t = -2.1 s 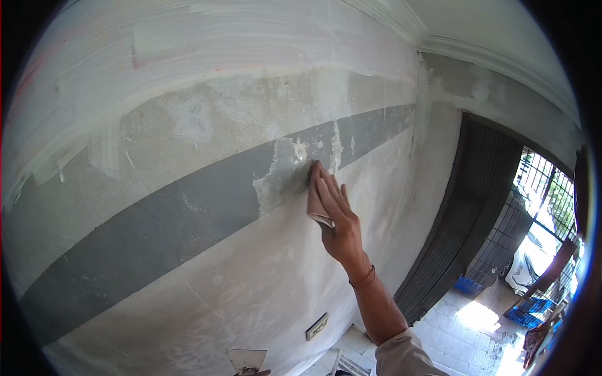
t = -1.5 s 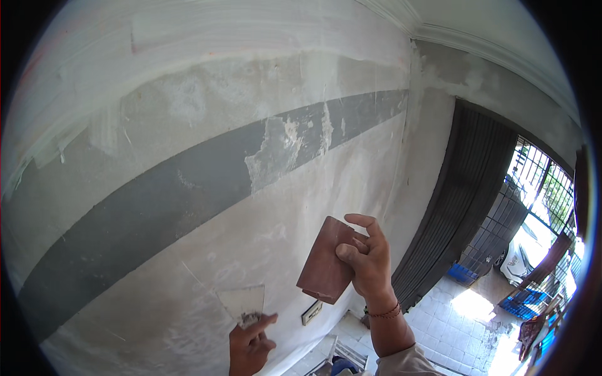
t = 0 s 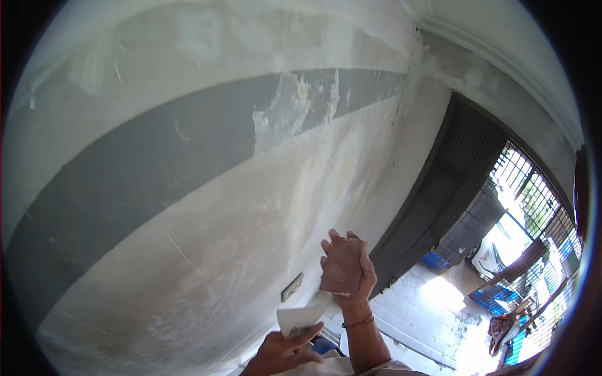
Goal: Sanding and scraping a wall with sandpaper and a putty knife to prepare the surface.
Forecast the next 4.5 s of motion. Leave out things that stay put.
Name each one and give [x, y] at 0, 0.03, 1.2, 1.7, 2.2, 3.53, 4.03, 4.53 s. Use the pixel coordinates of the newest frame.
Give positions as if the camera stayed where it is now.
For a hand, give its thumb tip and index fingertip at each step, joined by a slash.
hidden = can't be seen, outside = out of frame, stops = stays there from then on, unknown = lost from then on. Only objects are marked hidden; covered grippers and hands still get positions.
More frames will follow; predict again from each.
folded reddish-brown sandpaper: [342, 266] [344, 262] [349, 96] [320, 80] [292, 86] hidden hidden hidden
putty knife with wooden handle: [299, 324] [295, 330] [238, 337] [222, 336] [240, 332] hidden hidden [236, 329]
left hand: [324, 362]/[319, 328] [319, 362]/[315, 330] [262, 357]/[256, 337] [237, 357]/[242, 337] [256, 345]/[260, 332] [258, 341]/[251, 326] [251, 346]/[246, 333] [257, 353]/[253, 340]
right hand: [365, 256]/[346, 230] [368, 250]/[350, 226] [330, 93]/[371, 81] [267, 110]/[303, 74] [264, 106]/[298, 62] unknown

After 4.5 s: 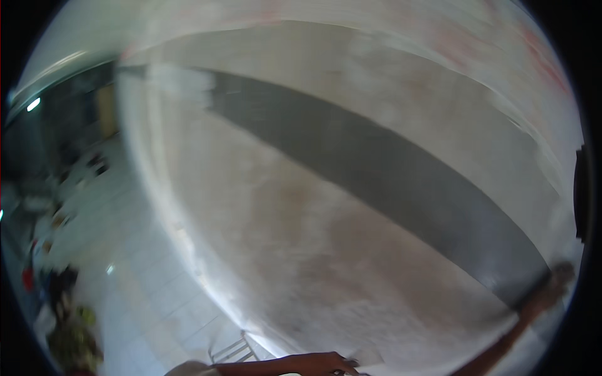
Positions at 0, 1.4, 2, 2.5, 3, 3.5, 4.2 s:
folded reddish-brown sandpaper: hidden hidden [513, 284] [492, 297] [541, 282] [544, 301] [535, 311]
putty knife with wooden handle: [362, 359] [344, 356] [354, 362] [350, 361] [352, 361] [361, 371] [363, 362]
left hand: outside/[353, 374] [333, 374]/[344, 371] outside outside/[348, 374] outside outside outside

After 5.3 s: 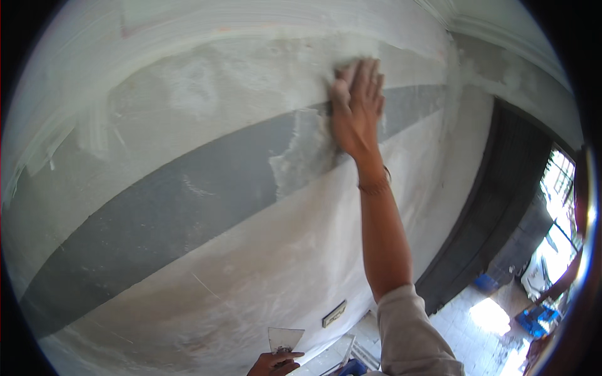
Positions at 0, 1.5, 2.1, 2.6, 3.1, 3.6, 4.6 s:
folded reddish-brown sandpaper: [349, 77] [351, 262] [357, 300] [308, 306] [307, 307] [178, 102] [93, 284]
putty knife with wooden handle: [284, 344] outside outside hidden hidden hidden hidden
left hand: [298, 365]/[302, 355] outside outside outside outside outside outside
right hand: [320, 102]/[361, 76] [391, 266]/[367, 246] [358, 301]/[359, 277] [303, 306]/[302, 288] [302, 305]/[308, 283] [164, 120]/[180, 69] [112, 320]/[83, 270]

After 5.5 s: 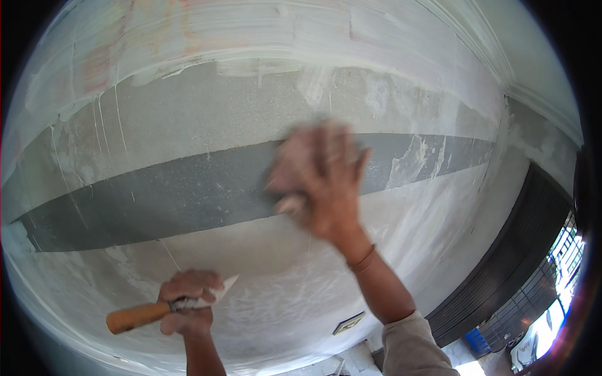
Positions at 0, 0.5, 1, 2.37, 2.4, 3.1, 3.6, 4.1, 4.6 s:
folded reddish-brown sandpaper: [301, 162] [331, 166] [347, 130] hidden hidden [336, 194] [343, 146] [346, 158] [341, 172]
putty knife with wooden handle: [179, 305] [194, 205] [195, 206] [255, 270] [250, 276] [234, 283] [166, 321] [181, 318] [195, 316]
left hand: [162, 339]/[200, 291] [147, 246]/[210, 181] [144, 257]/[212, 186] [111, 370]/[169, 321] [113, 373]/[165, 323] unknown
right hand: [281, 200]/[308, 136] [283, 178]/[335, 125] [296, 177]/[351, 128] unknown

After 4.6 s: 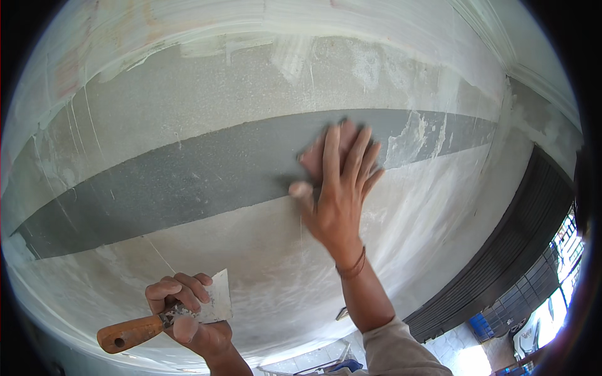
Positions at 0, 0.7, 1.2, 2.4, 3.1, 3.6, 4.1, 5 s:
folded reddish-brown sandpaper: [326, 152] [329, 141] [331, 133] [349, 167] [364, 158] [378, 126] [368, 300] [339, 360]
putty knife with wooden handle: [173, 314] [184, 307] [197, 308] [225, 306] [246, 294] [251, 304] [310, 324] [338, 353]
left hand: [184, 327]/[178, 285] [195, 315]/[193, 281] [212, 313]/[207, 284] [245, 321]/[239, 288] [263, 312]/[261, 276] [276, 324]/[266, 281] [318, 331]/[319, 322] [333, 358]/[330, 353]

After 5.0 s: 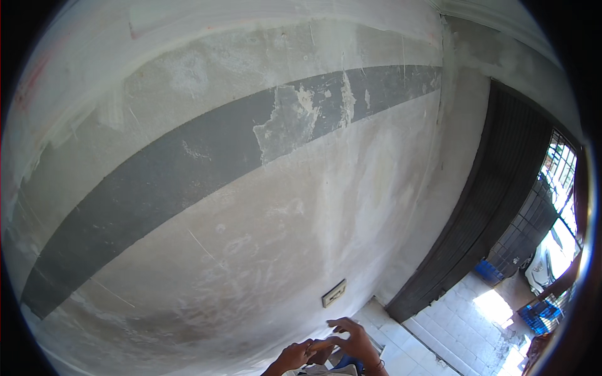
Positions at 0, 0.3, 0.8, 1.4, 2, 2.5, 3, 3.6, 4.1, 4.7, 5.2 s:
folded reddish-brown sandpaper: [321, 353] [316, 347] [308, 335] [298, 319] [257, 336] [177, 226] [175, 217] [178, 207] [181, 200] stops
putty knife with wooden handle: [318, 346] [317, 346] [316, 346] [314, 347] [335, 290] [287, 210] [270, 195] [286, 187] [273, 205] [268, 199] [268, 197]
left hand: [318, 351]/[315, 346] [325, 359]/[324, 354] [289, 356]/[295, 357] [277, 317]/[291, 313] [262, 344]/[252, 328] [175, 231]/[171, 205] [183, 219]/[176, 194] [192, 213]/[178, 182] [206, 203]/[186, 174] [213, 203]/[188, 174] [211, 202]/[189, 176]
right hand: [328, 339]/[329, 324] [320, 357]/[316, 350] [291, 359]/[289, 355] [332, 353]/[337, 340] [334, 303]/[328, 288] [300, 246]/[291, 198] [289, 229]/[268, 184] [295, 202]/[287, 176] [278, 212]/[267, 176] [283, 206]/[264, 168] [286, 205]/[264, 166]

